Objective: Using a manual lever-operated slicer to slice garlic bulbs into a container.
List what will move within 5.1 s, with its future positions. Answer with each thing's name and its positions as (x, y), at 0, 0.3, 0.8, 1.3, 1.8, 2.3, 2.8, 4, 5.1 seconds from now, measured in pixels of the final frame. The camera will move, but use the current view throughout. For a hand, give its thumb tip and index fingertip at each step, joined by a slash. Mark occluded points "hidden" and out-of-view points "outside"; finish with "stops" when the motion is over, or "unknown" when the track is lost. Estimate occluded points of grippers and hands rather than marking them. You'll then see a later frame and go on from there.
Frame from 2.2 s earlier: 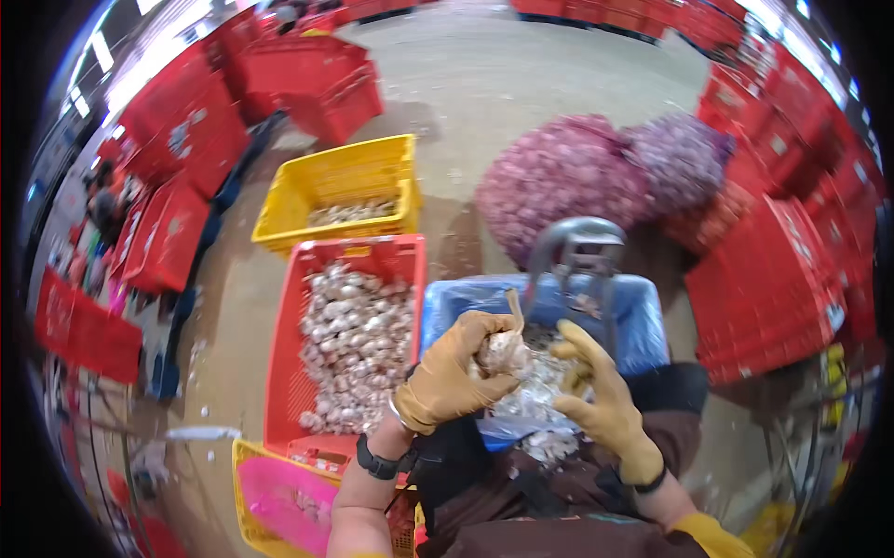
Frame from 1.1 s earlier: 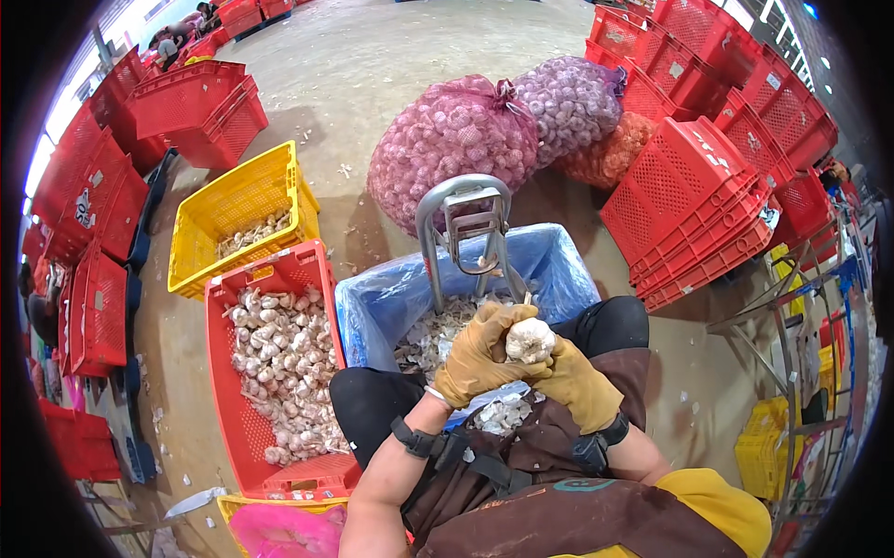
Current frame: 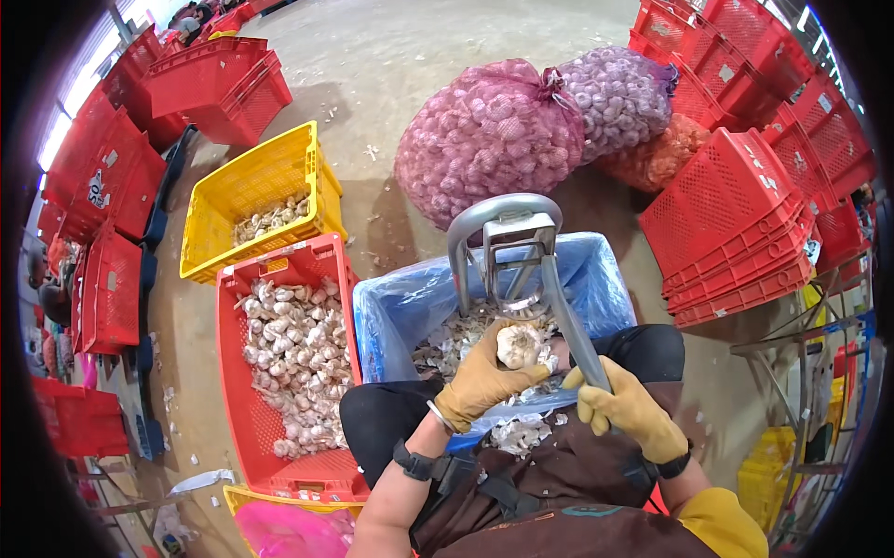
metal slicer lever: (578, 342) (575, 343) (573, 350) (575, 349) (571, 354) (563, 330) (576, 347) (561, 351) (560, 330)
white garlic bulb: (518, 346) (519, 339) (517, 333) (516, 330) (517, 330) (518, 317) (523, 326) (517, 330) (535, 388)
left hand: (546, 368)/(531, 324) (547, 355)/(531, 318) (542, 345)/(533, 326) (540, 341)/(537, 335) (545, 342)/(539, 337) (551, 322)/(548, 315) (547, 340)/(547, 335) (543, 344)/(539, 336) (544, 401)/(554, 368)
right hand: (579, 391)/(573, 384) (577, 397)/(575, 392) (569, 400)/(575, 393) (575, 401)/(581, 393) (564, 406)/(562, 389) (559, 379)/(568, 365) (576, 401)/(592, 388) (548, 393)/(555, 371) (559, 357)/(551, 385)

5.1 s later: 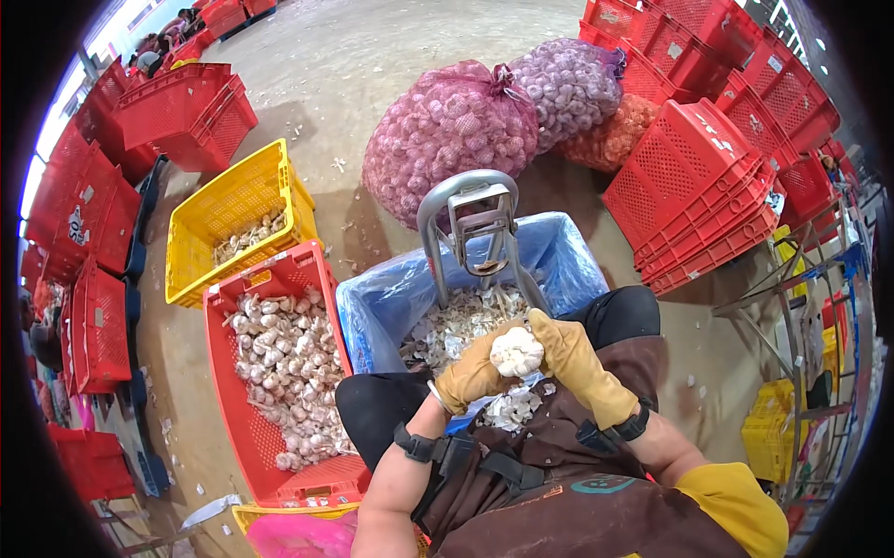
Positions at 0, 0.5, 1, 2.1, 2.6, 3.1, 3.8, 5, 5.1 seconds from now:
metal slicer lever: (529, 289) (529, 289) (529, 289) (529, 289) (529, 289) (563, 295) (535, 284) (534, 307) (534, 307)
white garlic bulb: (517, 353) (550, 318) (525, 346) (519, 346) (486, 326) (487, 322) (494, 317) (504, 325) (508, 326)
left hand: (527, 364)/(532, 332) (558, 395)/(569, 393) (532, 349)/(537, 313) (535, 357)/(530, 329) (501, 316)/(506, 315) (497, 314)/(510, 320) (508, 305)/(513, 301) (477, 315)/(509, 294) (484, 320)/(511, 294)
right hand: (533, 318)/(531, 348) (570, 295)/(529, 312) (531, 320)/(522, 321) (529, 340)/(527, 338) (542, 326)/(544, 284) (579, 332)/(569, 331) (531, 319)/(540, 301) (506, 381)/(522, 325) (496, 381)/(518, 323)

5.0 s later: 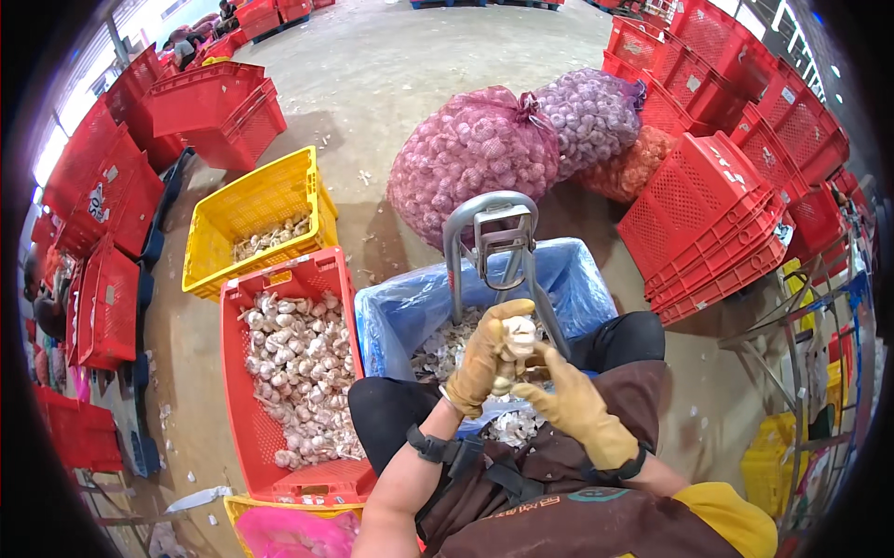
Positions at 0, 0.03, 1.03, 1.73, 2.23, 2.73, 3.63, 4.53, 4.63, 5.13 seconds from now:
metal slicer lever: (549, 321) (549, 321) (549, 321) (568, 312) (561, 312) (549, 319) (544, 309) (557, 326) stops
white garlic bulb: (518, 336) (521, 339) (525, 345) (494, 358) (497, 349) hidden hidden hidden hidden (511, 358)
left hand: (494, 324)/(525, 308) (500, 329)/(526, 309) (531, 350)/(530, 337) (479, 308)/(517, 328) (478, 298)/(522, 316) (525, 337)/(510, 298) (531, 339)/(511, 312) (530, 322)/(514, 295) (530, 321)/(514, 296) (529, 325)/(514, 307)
right hand: (515, 391)/(534, 340) (506, 390)/(530, 338) (588, 308)/(588, 305) (579, 344)/(570, 350) (563, 346)/(564, 349) (555, 342)/(566, 317) (542, 333)/(541, 342) (555, 363)/(561, 366) (555, 362)/(561, 367) (556, 367)/(567, 369)

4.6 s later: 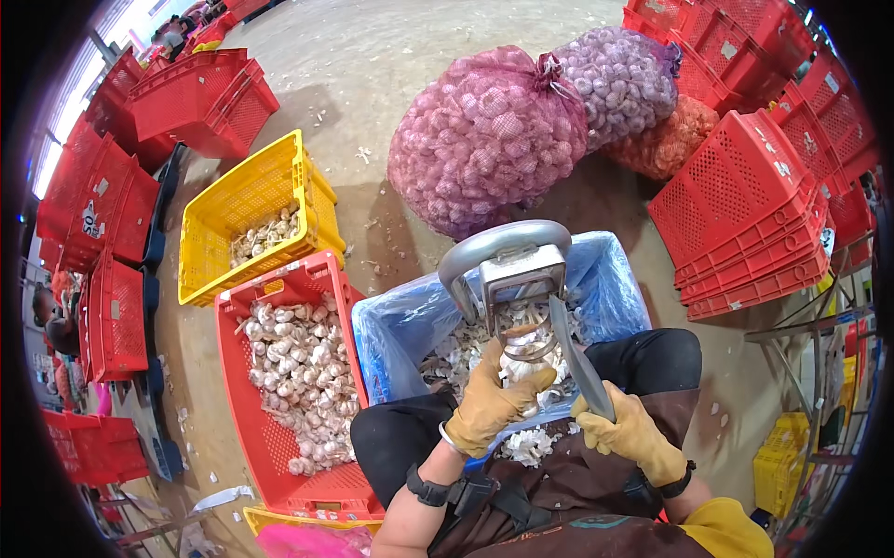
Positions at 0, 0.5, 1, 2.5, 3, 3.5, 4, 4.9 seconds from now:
metal slicer lever: (584, 374) (584, 377) (581, 380) (586, 385) (578, 387) (573, 359) stops
white garlic bulb: hidden (527, 413) (524, 414) (529, 419) (529, 413) (508, 433) (511, 467) (515, 517)
white garlic bulb: (524, 364) (523, 364) (522, 364) (524, 365) (521, 359) (524, 384) (578, 442) (534, 471)
left hand: (552, 371)/(534, 332) (550, 376)/(534, 344) (549, 376)/(531, 339) (549, 380)/(540, 361) (546, 373)/(534, 343) (541, 418)/(537, 351) (593, 457)/(586, 405) (507, 481)/(543, 487)
right hand: (578, 417)/(585, 416) (579, 422)/(591, 418) (578, 422)/(589, 419) (583, 435)/(594, 429) (571, 430)/(576, 417) (580, 396)/(592, 372) (580, 409)/(582, 423) (536, 446)/(527, 435)

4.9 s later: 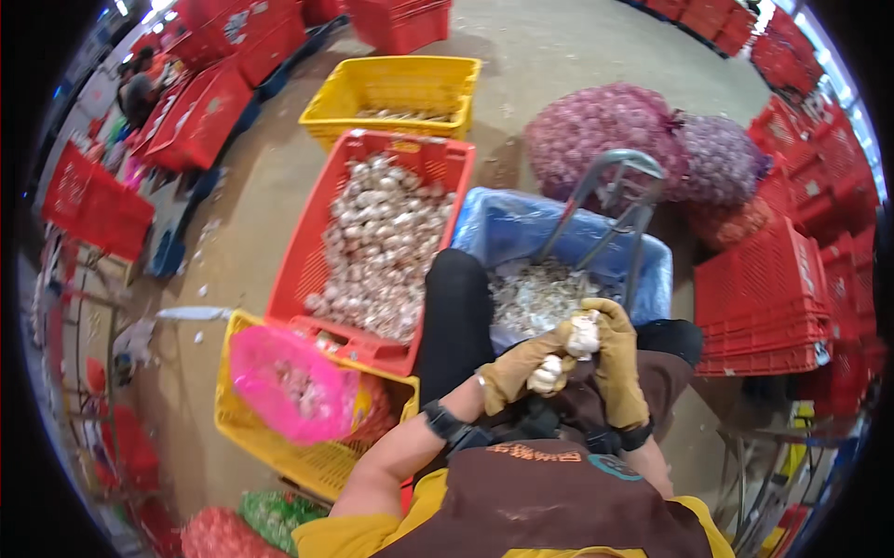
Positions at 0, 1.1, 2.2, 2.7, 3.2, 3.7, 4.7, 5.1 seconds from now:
white garlic bulb: (548, 374) (285, 395) hidden hidden hidden hidden hidden hidden
white garlic bulb: (583, 335) (252, 366) hidden hidden hidden hidden hidden hidden
pinkish white garlic bulb: hidden hidden hidden (398, 253) (599, 252) (602, 290) (616, 294) (597, 303)
left hand: (567, 325)/(581, 355) (254, 362)/(266, 347) (401, 287)/(394, 292) (378, 255)/(396, 252) (568, 245)/(569, 241) (590, 273)/(593, 265) (576, 257)/(578, 245) (600, 320)/(610, 291)
right hand: (593, 315)/(589, 306) (597, 325)/(593, 322) (562, 353)/(560, 346) (556, 349)/(551, 342) (574, 272)/(605, 226) (620, 291)/(585, 297) (602, 311)/(614, 274) (624, 287)/(614, 284)

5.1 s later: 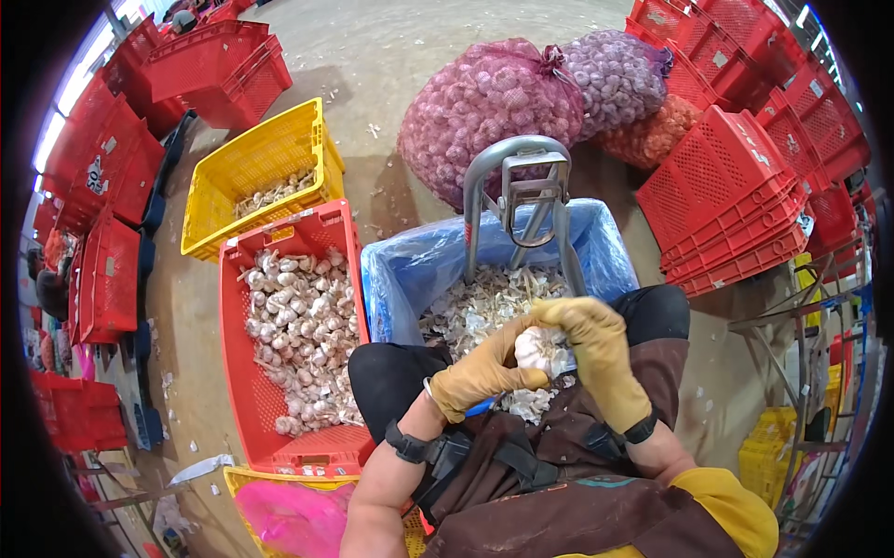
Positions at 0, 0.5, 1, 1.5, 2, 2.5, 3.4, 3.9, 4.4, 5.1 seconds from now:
metal slicer lever: (571, 271) (586, 284) (587, 306) (579, 313) (584, 309) (576, 312) (567, 266) (588, 287) (586, 299) (585, 298)
pinkish white garlic bulb: (539, 349) (519, 303) (531, 277) (527, 282) (527, 277) (530, 276) (534, 322) (528, 281) (529, 274) (525, 273)
left hand: (550, 374)/(550, 319) (549, 319)/(522, 278) (559, 284)/(537, 251) (558, 291)/(536, 260) (553, 292)/(541, 272) (560, 281)/(545, 256) (549, 346)/(545, 299) (555, 294)/(539, 262) (554, 282)/(546, 264) (543, 289)/(538, 263)
right hand: (564, 314)/(551, 314) (591, 338)/(591, 332) (586, 348)/(589, 336) (576, 353)/(587, 330) (593, 361)/(600, 341) (569, 343)/(581, 319) (552, 299)/(557, 300) (585, 331)/(587, 331) (583, 341)/(589, 341) (586, 343)/(590, 345)

